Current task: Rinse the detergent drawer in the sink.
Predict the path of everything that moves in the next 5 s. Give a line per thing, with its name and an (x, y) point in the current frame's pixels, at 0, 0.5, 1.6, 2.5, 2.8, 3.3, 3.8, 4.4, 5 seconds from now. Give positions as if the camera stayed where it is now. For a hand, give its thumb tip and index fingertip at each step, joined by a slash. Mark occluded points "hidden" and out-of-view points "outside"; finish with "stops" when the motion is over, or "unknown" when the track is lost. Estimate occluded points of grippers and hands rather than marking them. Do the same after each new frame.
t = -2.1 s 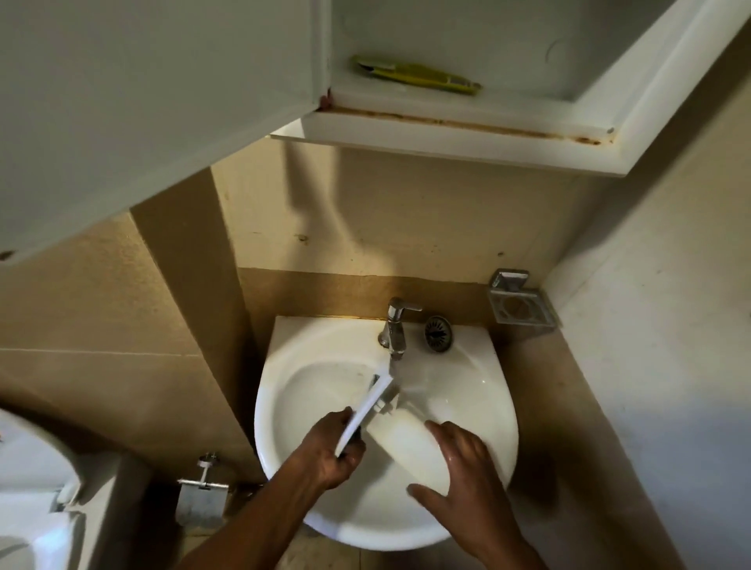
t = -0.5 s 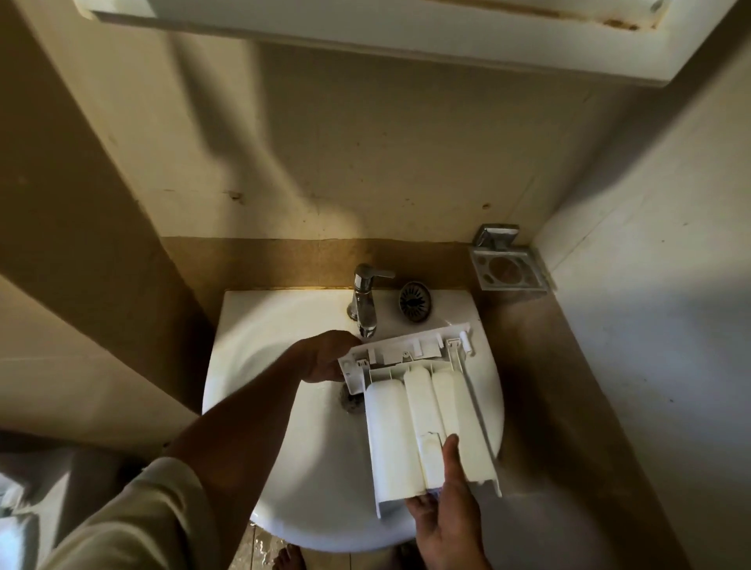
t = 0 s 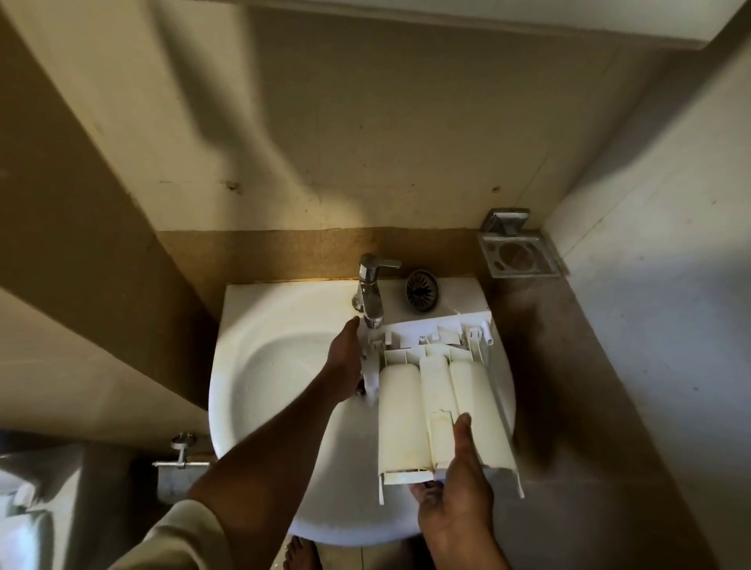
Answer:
white detergent drawer with blue insert: (438, 400) (434, 402) (397, 426) (414, 407) (415, 408) (407, 391) (387, 388) (379, 402) (395, 399)
left hand: (361, 319)/(372, 332) (370, 331)/(373, 345) (394, 337)/(384, 359) (354, 340)/(385, 382) (343, 392)/(361, 368) (357, 335)/(349, 327) (340, 395)/(348, 397) (329, 404)/(341, 408) (350, 405)/(358, 398)
right hand: (457, 414)/(445, 418) (449, 419)/(440, 428) (430, 441)/(419, 438) (463, 452)/(464, 390) (472, 454)/(453, 412) (407, 461)/(397, 434) (391, 467)/(374, 436) (407, 317)/(408, 298) (384, 274)/(373, 264)

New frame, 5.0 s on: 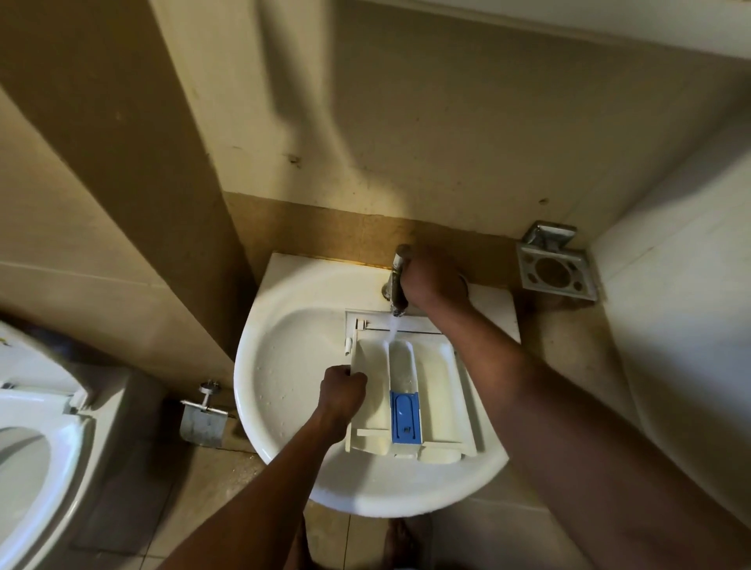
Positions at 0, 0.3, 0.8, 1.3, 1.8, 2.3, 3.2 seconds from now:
white detergent drawer with blue insert: (404, 387) (397, 387) (350, 389) (351, 374) (378, 309) (353, 305) (376, 299)
left hand: (360, 382)/(369, 378) (353, 384)/(364, 381) (305, 383)/(308, 390) (306, 352)/(300, 357) (323, 301)/(318, 303) (293, 322)/(293, 335) (336, 351)/(316, 310)
right hand: (416, 266)/(407, 255) (402, 261)/(401, 278) (385, 381)/(381, 390) (405, 388)/(411, 389) (445, 362)/(423, 350) (393, 379)/(381, 367) (382, 367)/(371, 355)

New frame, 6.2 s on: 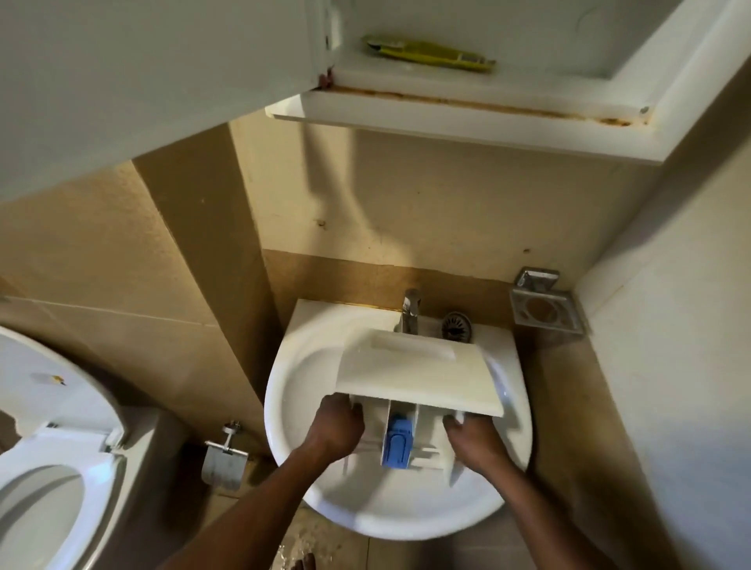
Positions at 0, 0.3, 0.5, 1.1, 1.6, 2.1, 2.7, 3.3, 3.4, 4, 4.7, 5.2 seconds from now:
white detergent drawer with blue insert: hidden hidden hidden (409, 396) (415, 402) (430, 449) (444, 478) (356, 517) (357, 507) (433, 456) (401, 479) (396, 522)

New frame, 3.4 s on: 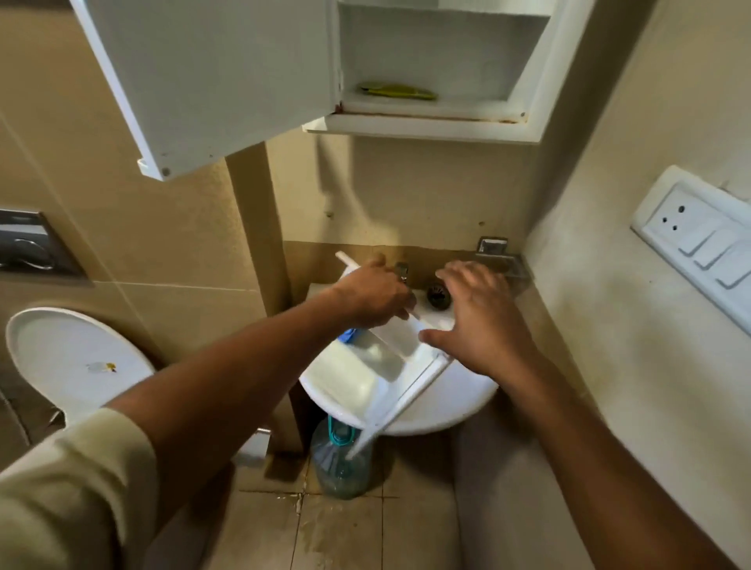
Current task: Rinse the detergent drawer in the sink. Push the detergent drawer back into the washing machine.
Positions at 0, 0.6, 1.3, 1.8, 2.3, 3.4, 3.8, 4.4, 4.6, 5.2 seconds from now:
white detergent drawer with blue insert: (378, 355) (424, 341) (404, 358) (404, 392) (363, 386) hidden hidden hidden hidden hidden
left hand: (403, 309)/(408, 306) (362, 308)/(325, 296) (359, 367)/(355, 368) (368, 381)/(346, 391) (325, 409)/(322, 420) unknown
right hand: (420, 330)/(437, 279) (459, 353)/(459, 341) (445, 369)/(442, 375) (435, 394)/(433, 407) (408, 357)/(392, 383) unknown

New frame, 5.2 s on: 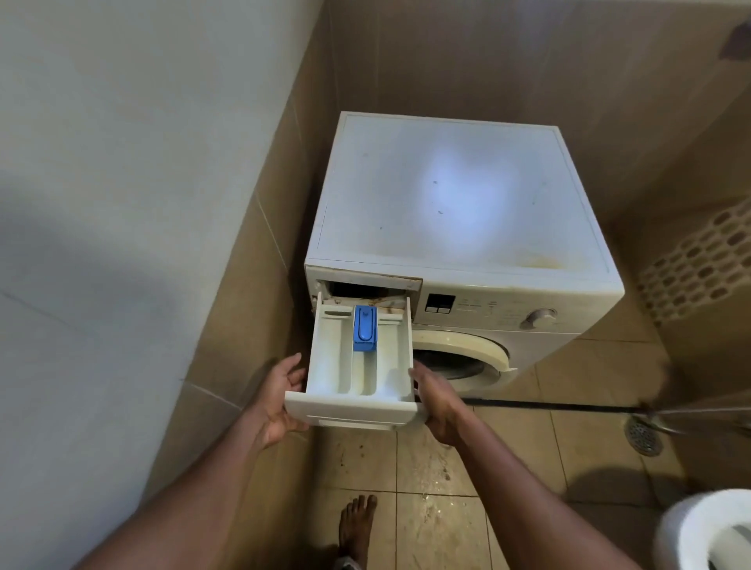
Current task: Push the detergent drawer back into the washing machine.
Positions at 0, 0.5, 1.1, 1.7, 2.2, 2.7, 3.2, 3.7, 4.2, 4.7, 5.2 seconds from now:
white detergent drawer with blue insert: (360, 364) (360, 350) (356, 347) (357, 347) stops
left hand: (301, 358)/(315, 374) (304, 337)/(322, 356) (294, 330)/(310, 354) (293, 332)/(312, 359) (302, 340)/(316, 363) (300, 338)/(315, 360) (293, 335)/(313, 357) (305, 351)/(322, 369) (305, 355)/(318, 364) (296, 335)/(308, 343) (333, 384)/(329, 376)
right hand: (412, 369)/(400, 366) (411, 354)/(402, 354) (407, 349)/(397, 346) (410, 351)/(398, 349) (411, 345)/(404, 342) (412, 355)/(405, 347) (410, 347)/(402, 346) (412, 346)/(401, 347) (412, 345)/(402, 346) (412, 347)/(404, 345) (405, 350)/(403, 344)

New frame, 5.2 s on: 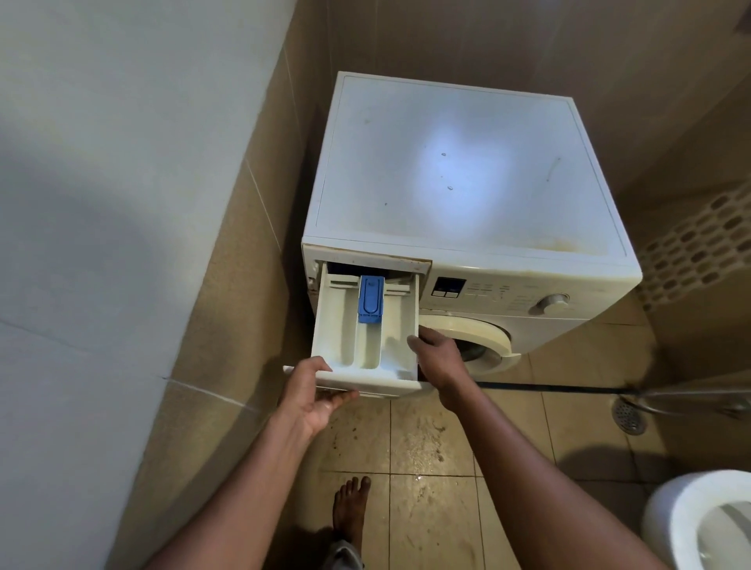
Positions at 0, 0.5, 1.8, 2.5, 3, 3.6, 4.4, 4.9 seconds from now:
white detergent drawer with blue insert: (366, 334) (360, 335) (363, 341) (363, 338) (364, 333) (366, 353) (362, 375) (359, 380)
left hand: (335, 374)/(330, 365) (325, 354)/(314, 352) (333, 358)/(324, 362) (332, 354)/(323, 363) (330, 354)/(325, 361) (329, 356)/(322, 369) (336, 395)/(311, 362) (334, 391)/(314, 366)
right hand: (413, 338)/(409, 331) (400, 357)/(414, 381) (383, 369)/(387, 381) (383, 370)/(387, 379) (382, 369)/(385, 376) (389, 399)/(403, 373) (393, 408)/(397, 384) (396, 407)/(399, 381)

